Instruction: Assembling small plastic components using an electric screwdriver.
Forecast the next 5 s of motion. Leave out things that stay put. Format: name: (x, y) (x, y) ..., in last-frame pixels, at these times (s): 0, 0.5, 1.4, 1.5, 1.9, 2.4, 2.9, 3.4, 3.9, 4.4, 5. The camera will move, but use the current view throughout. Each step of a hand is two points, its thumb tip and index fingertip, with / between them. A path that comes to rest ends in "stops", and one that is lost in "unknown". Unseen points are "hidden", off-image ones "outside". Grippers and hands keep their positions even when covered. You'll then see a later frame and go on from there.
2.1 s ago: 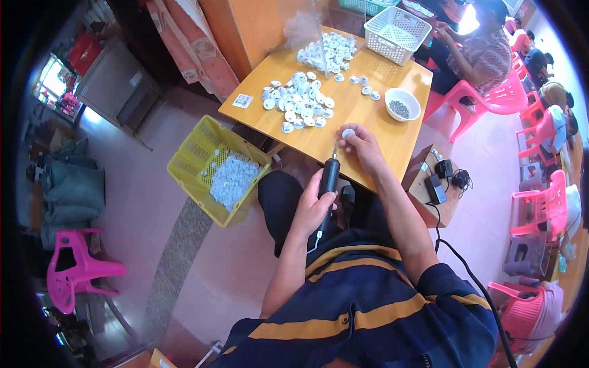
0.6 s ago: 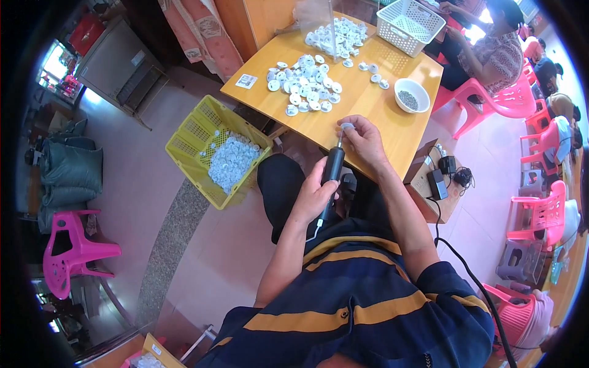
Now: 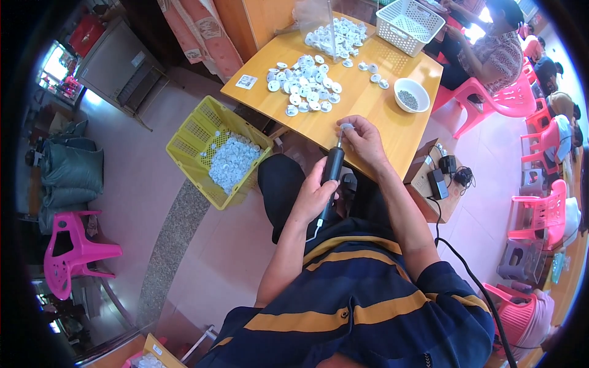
black electric screwdriver: (332, 170) (332, 174) (331, 180) (331, 181) (330, 181) (329, 180) (327, 180) (327, 179) (313, 192) (303, 173) (328, 199)
white round plastic component: (347, 126) (348, 127) (347, 130) (347, 130) (346, 130) (344, 130) (344, 130) (344, 129) (350, 108) hidden hidden
right hand: (344, 125)/(339, 123) (344, 125)/(339, 123) (345, 131)/(340, 128) (345, 131)/(339, 128) (344, 131)/(338, 128) (343, 130)/(337, 128) (342, 131)/(337, 128) (342, 130)/(338, 128) (346, 110)/(344, 104) (352, 105)/(353, 93) (357, 106)/(355, 99)

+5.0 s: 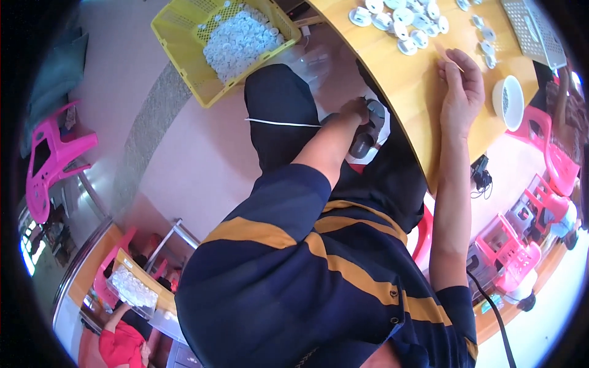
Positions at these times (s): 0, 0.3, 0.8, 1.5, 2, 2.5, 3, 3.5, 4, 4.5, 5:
black electric screwdriver: (337, 118) (338, 120) (330, 121) (313, 136) (317, 158) (366, 148) (378, 137) (374, 139) (374, 140) (379, 137) (365, 129)
left hand: (361, 115)/(357, 103) (364, 111)/(361, 103) (363, 117)/(359, 110) (303, 159)/(322, 122) (300, 200)/(318, 132) (348, 181)/(371, 122) (369, 168)/(381, 117) (364, 166)/(376, 116) (363, 167)/(377, 119) (372, 169)/(385, 121) (366, 161)/(370, 106)
right hand: (448, 60)/(449, 49) (455, 67)/(456, 57) (452, 64)/(453, 54) (452, 55)/(447, 43) (432, 103)/(411, 92) (430, 93)/(413, 91) (436, 92)/(431, 86) (429, 89)/(427, 84) (430, 89)/(427, 85) (432, 84)/(428, 73) (467, 33)/(474, 23)

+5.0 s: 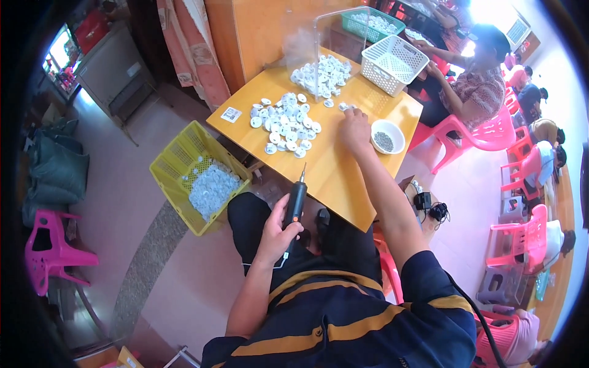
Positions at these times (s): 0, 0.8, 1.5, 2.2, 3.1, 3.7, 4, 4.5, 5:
black electric screwdriver: (294, 208) (301, 204) (305, 200) (308, 202) (307, 200) (306, 202) (304, 202) (302, 202) (300, 201)
white round plastic component: (351, 128) (348, 145) (338, 161) (330, 159) (330, 160) (328, 161) stops
left hand: (302, 225)/(294, 195) (307, 225)/(298, 194) (311, 220)/(305, 190) (313, 219)/(307, 193) (312, 218)/(306, 194) (310, 215)/(309, 192) (308, 215)/(308, 193) (307, 214)/(308, 193) (304, 212)/(305, 191)
right hand: (346, 120)/(348, 109) (346, 147)/(350, 147) (341, 157)/(334, 154) (333, 159)/(326, 155) (331, 160)/(325, 156) (329, 162)/(323, 158) stops

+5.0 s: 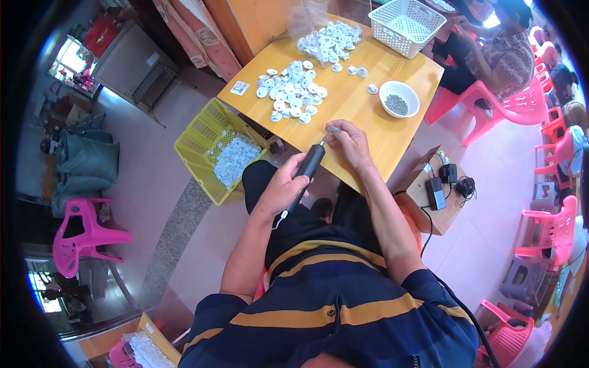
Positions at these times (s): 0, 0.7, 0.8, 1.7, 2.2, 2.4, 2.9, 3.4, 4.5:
black electric screwdriver: (307, 168) (308, 165) (308, 164) (318, 164) (356, 128) (348, 130) (327, 138) stops
white round plastic component: (333, 129) (333, 128) (334, 128) (356, 109) (363, 88) (350, 79) hidden hidden hidden
handful of white plastic components: (299, 99) (299, 99) (299, 99) (299, 99) (299, 99) (299, 99) (298, 102) (308, 97) (268, 69)
left hand: (306, 179)/(310, 158) (307, 177)/(311, 155) (307, 177)/(311, 155) (321, 171)/(324, 150) (356, 146)/(355, 124) (360, 146)/(356, 133) (310, 125)/(282, 95) (321, 113)/(309, 81) (281, 69)/(278, 60)
right hand: (338, 131)/(328, 127) (339, 131)/(328, 126) (339, 130)/(328, 125) (362, 112)/(355, 105) (369, 91)/(364, 84) (350, 85)/(350, 76) (317, 93)/(321, 80) (314, 89)/(316, 81) (290, 58)/(284, 58)

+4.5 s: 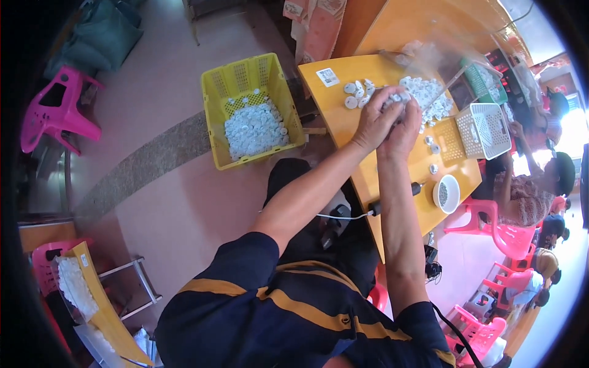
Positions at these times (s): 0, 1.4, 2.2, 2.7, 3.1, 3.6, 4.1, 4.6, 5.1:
handful of white plastic components: (359, 93) (371, 109) (377, 117) (387, 114) (396, 113) (401, 106) (374, 87) (264, 125) hidden
left hand: (399, 106)/(399, 93) (375, 124)/(388, 85) (373, 129)/(389, 93) (396, 105)/(398, 93) (402, 96)/(400, 93) (401, 99)/(400, 92) (377, 80)/(382, 75) (281, 93)/(271, 81) (404, 107)/(406, 97)
right hand: (412, 103)/(405, 95) (378, 101)/(385, 91) (372, 139)/(392, 100) (383, 109)/(399, 98) (402, 104)/(402, 102) (408, 97)/(407, 95) (381, 78)/(382, 74) (328, 100)/(333, 84) (358, 147)/(395, 128)

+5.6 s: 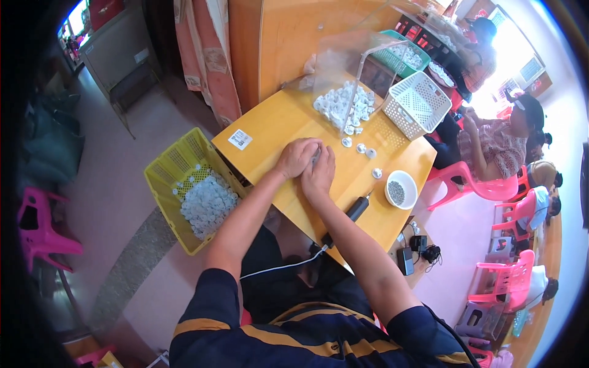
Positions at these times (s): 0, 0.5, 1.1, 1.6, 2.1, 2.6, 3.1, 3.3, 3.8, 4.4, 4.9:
handful of white plastic components: (314, 155) (315, 158) (287, 152) (209, 203) hidden hidden hidden hidden hidden hidden hidden
clear plastic bin of components: (353, 86) (353, 86) (353, 86) (353, 86) (353, 86) (352, 83) (333, 89) (330, 88) (331, 88) (330, 87) (327, 87)
handful of white plastic components: hidden hidden hidden hidden hidden hidden (348, 109) (339, 109) (328, 133) (322, 164) (322, 164)
left hand: (315, 146)/(319, 145) (311, 140)/(317, 136) (282, 133)/(288, 127) (189, 173)/(187, 168) (348, 129)/(330, 113) (337, 112)/(325, 115) (305, 114)/(294, 119) (301, 117)/(290, 123) stops
right hand: (308, 159)/(324, 144) (319, 148)/(323, 144) (297, 140)/(296, 133) (215, 163)/(216, 154) (379, 120)/(377, 115) (373, 117)/(373, 111) (350, 114)/(355, 101) (339, 108)/(346, 96) (328, 129)/(329, 122) (340, 105)/(335, 90) (341, 127)/(337, 117)

